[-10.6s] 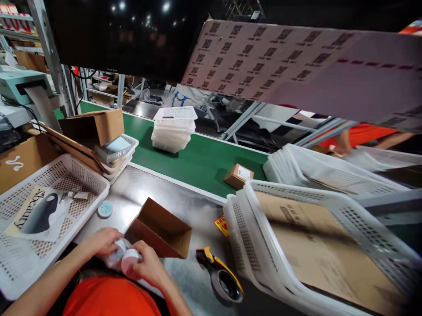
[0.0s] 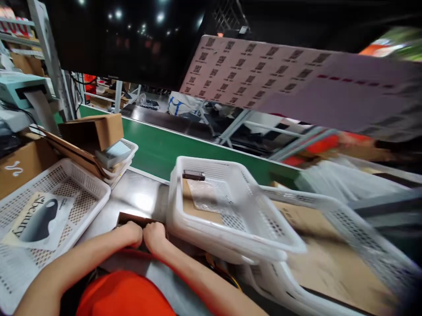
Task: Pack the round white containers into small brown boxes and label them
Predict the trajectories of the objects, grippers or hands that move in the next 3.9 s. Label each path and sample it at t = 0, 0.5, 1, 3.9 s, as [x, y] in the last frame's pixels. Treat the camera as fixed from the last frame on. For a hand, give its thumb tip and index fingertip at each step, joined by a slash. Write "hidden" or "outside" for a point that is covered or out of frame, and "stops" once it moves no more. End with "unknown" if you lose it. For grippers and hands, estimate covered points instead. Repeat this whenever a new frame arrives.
Sbeauty eye mask packet: [40, 219] hidden hidden [130, 239]

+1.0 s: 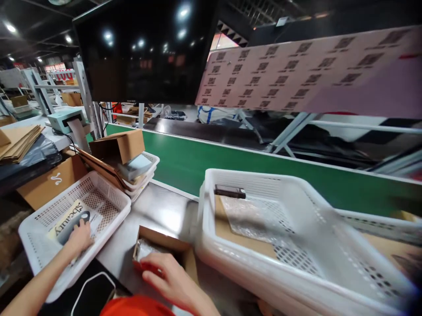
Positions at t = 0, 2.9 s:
right hand: [145, 276]/[140, 277] [142, 287]/[152, 286]

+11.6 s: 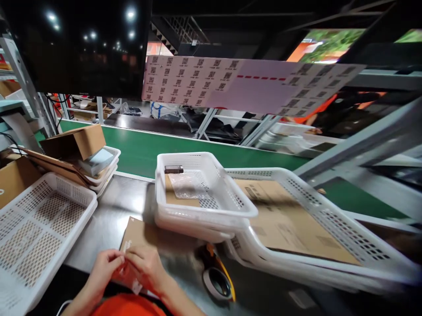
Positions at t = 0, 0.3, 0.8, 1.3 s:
white shipping label: [131, 268] [130, 268] [127, 272] [139, 246]
left hand: [128, 256]/[126, 263] [127, 256]/[127, 261] [130, 269]/[127, 269] [92, 267]/[85, 274]
right hand: [127, 258]/[122, 258] [127, 258]/[123, 259] [130, 270]/[128, 270] [149, 237]/[149, 233]

